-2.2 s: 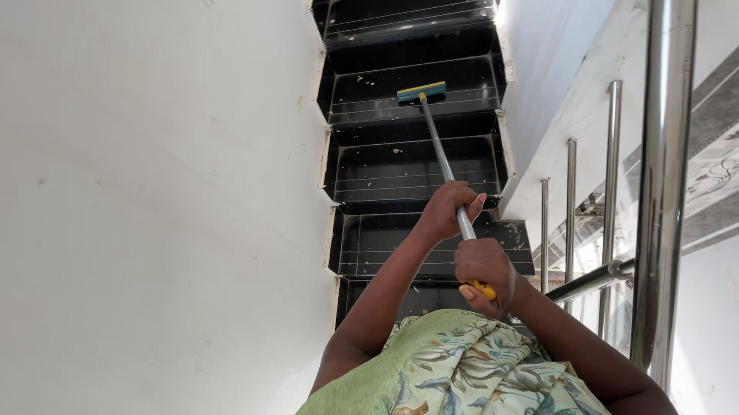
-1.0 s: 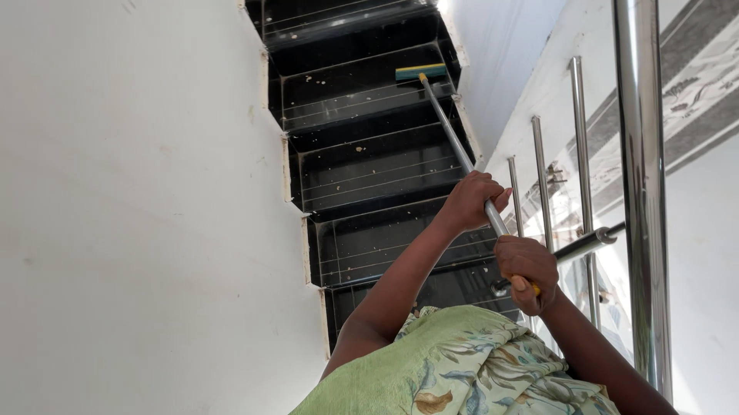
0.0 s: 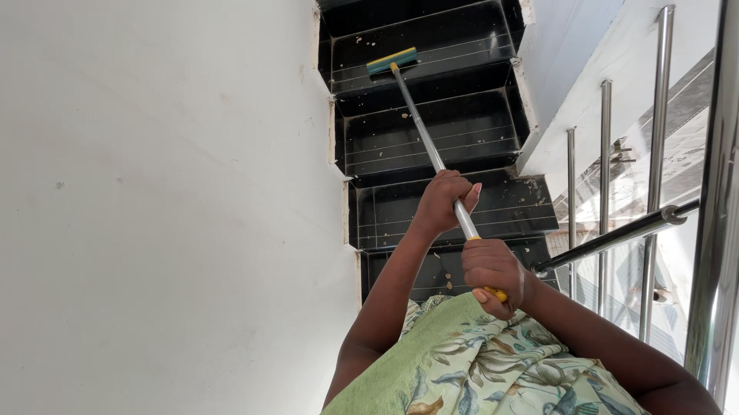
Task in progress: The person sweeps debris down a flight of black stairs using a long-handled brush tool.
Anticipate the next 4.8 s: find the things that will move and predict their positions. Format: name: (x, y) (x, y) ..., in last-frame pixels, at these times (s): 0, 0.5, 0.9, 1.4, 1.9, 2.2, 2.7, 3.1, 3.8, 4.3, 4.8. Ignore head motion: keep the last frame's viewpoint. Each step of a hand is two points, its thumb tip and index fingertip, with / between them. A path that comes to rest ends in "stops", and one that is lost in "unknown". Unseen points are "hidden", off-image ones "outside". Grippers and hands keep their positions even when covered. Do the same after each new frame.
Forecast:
long-handled brush with green and yellow head: (438, 163) (446, 162) (466, 153) (487, 147) (467, 149) (452, 151) (458, 134) (461, 131) (477, 137) (499, 118) (515, 132)
left hand: (481, 187)/(463, 206) (489, 191)/(468, 209) (508, 188)/(486, 204) (525, 185)/(503, 201) (500, 186)/(476, 201) (492, 186)/(469, 198) (500, 174)/(478, 191) (513, 177)/(489, 193) (522, 181)/(497, 195) (547, 168)/(520, 180) (563, 185)/(534, 198)
right hand: (477, 291)/(480, 285) (485, 293)/(486, 288) (492, 288)/(495, 284) (493, 282)/(497, 279) (449, 287)/(460, 279) (451, 288)/(463, 279) (458, 256)/(467, 252) (474, 254)/(478, 249) (476, 257)/(482, 250) (509, 235)/(510, 234) (530, 255)/(530, 255)

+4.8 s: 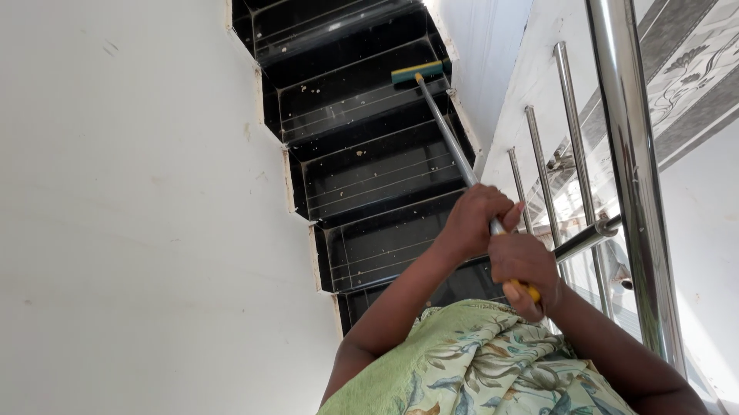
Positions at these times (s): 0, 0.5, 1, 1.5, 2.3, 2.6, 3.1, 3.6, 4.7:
long-handled brush with green and yellow head: (464, 168) (465, 177) (446, 176) (425, 172) (372, 217) (340, 214) (311, 206) (290, 204) (320, 223)
left hand: (521, 207)/(498, 223) (519, 214)/(498, 231) (502, 204)/(485, 222) (485, 197)/(472, 208) (425, 257)/(410, 269) (384, 251)/(367, 266) (354, 245)/(341, 257) (328, 229)/(312, 249) (382, 248)/(370, 263)
right hand: (505, 285)/(505, 284) (506, 298)/(506, 295) (498, 284)/(500, 280) (465, 256)/(475, 248) (394, 329)/(408, 321) (345, 321)/(362, 314) (316, 308)/(326, 290) outside (346, 317)/(363, 313)

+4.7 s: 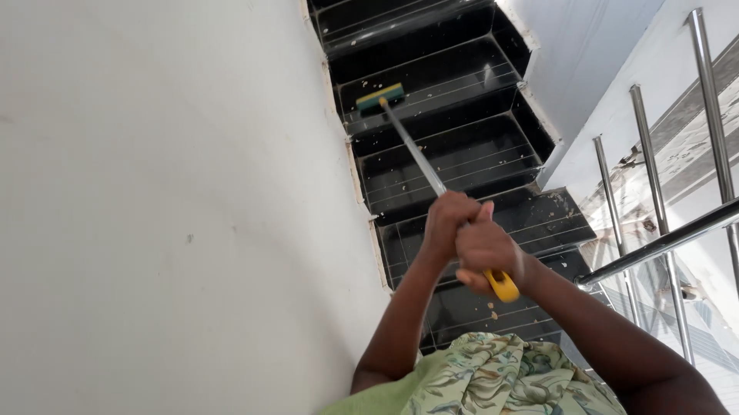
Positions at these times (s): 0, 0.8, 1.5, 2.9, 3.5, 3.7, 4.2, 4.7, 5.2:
long-handled brush with green and yellow head: (435, 182) (462, 189) (446, 169) (447, 174) (453, 163) (466, 164) (484, 169) (485, 173) (494, 161)
left hand: (493, 214)/(477, 228) (522, 228)/(505, 240) (498, 208)/(476, 226) (494, 214)/(476, 231) (496, 206)/(475, 221) (496, 206)/(480, 217) (506, 213)/(489, 231) (508, 215)/(489, 232) (517, 204)/(496, 223)
right hand: (463, 273)/(479, 271) (481, 297)/(497, 294) (449, 276)/(464, 270) (454, 291)/(468, 282) (454, 278)/(468, 274) (440, 277)/(459, 275) (445, 297)/(474, 298) (451, 293)/(476, 294) (455, 280)/(479, 281)

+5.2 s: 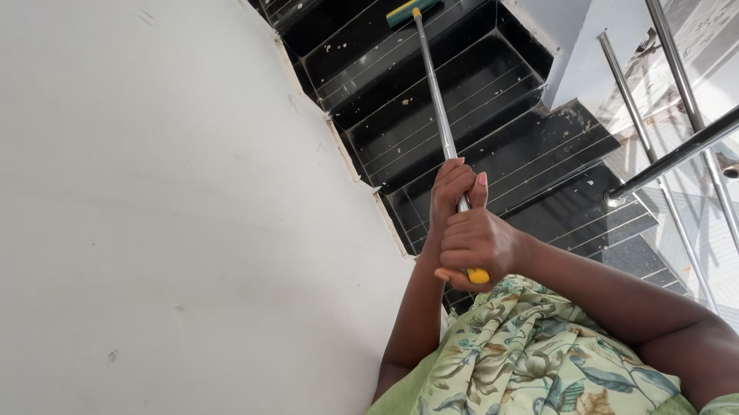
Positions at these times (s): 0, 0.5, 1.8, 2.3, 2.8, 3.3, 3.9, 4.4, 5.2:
long-handled brush with green and yellow head: (446, 135) (438, 139) (431, 135) (431, 137) (434, 141) (432, 142) (433, 135) (441, 140) (422, 143)
right hand: (441, 269)/(466, 263) (437, 273)/(462, 267) (450, 273)/(474, 265) (453, 277)/(475, 267) (458, 281)/(480, 271) (454, 284)/(476, 274) (441, 271)/(463, 263) (450, 278)/(474, 269) (466, 284)/(488, 274)

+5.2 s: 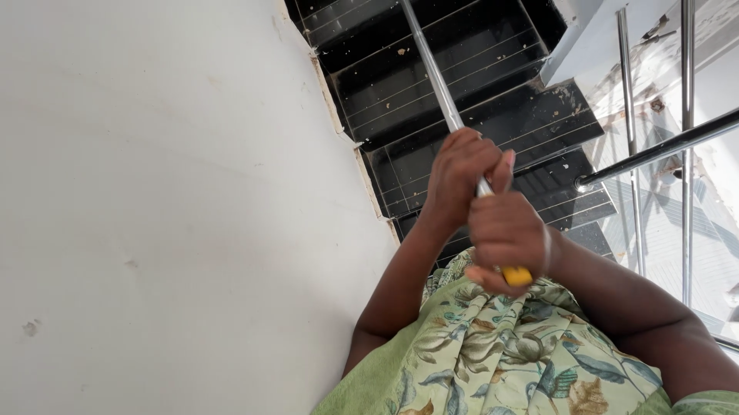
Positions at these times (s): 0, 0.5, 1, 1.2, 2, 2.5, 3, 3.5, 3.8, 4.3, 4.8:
long-handled brush with green and yellow head: (449, 110) (428, 109) (428, 112) (421, 98) (420, 106) (413, 104) (412, 105) (415, 111) (411, 116) (418, 124) (417, 133)
left hand: (513, 156)/(489, 178) (475, 135)/(456, 160) (478, 143)/(457, 166) (473, 131)/(452, 156) (471, 137)/(449, 159) (466, 131)/(444, 156) (463, 134)/(443, 159) (461, 139)/(443, 164) (454, 146)/(436, 168) (452, 160)/(431, 182) (450, 164)/(430, 185)
right hand: (472, 273)/(496, 265) (452, 320)/(484, 308) (469, 337)/(495, 314) (449, 311)/(474, 289) (449, 312)/(483, 295) (447, 303)/(474, 288) (452, 308)/(475, 292) (442, 311)/(470, 298) (438, 307)/(466, 296) (419, 326)/(442, 315) (434, 313)/(456, 305)

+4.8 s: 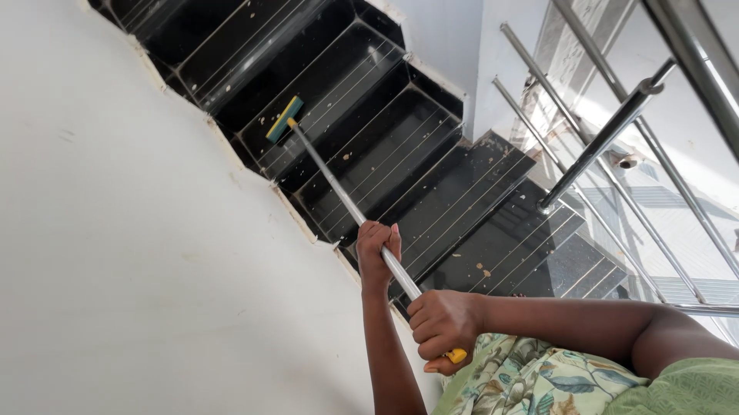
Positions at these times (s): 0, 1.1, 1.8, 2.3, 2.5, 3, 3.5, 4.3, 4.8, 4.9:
long-handled brush with green and yellow head: (356, 212) (401, 220) (460, 234) (465, 185) (481, 196) (464, 185) (463, 187) (399, 239) (461, 216) (480, 218)
left hand: (396, 224)/(387, 247) (439, 233)/(427, 258) (526, 257)/(508, 271) (520, 206)/(507, 225) (540, 225)/(525, 248) (521, 210)/(508, 233) (518, 206)/(505, 230) (472, 242)/(463, 267) (530, 229)/(518, 252) (549, 236)/(536, 257)
right hand: (426, 362)/(443, 347) (480, 406)/(499, 388) (561, 386)/(571, 376) (517, 291)/(527, 285) (540, 339)/(558, 326) (519, 301)/(531, 294) (520, 297)/(533, 290) (500, 325)/(511, 320) (553, 314)/(561, 313) (573, 323)/(582, 322)

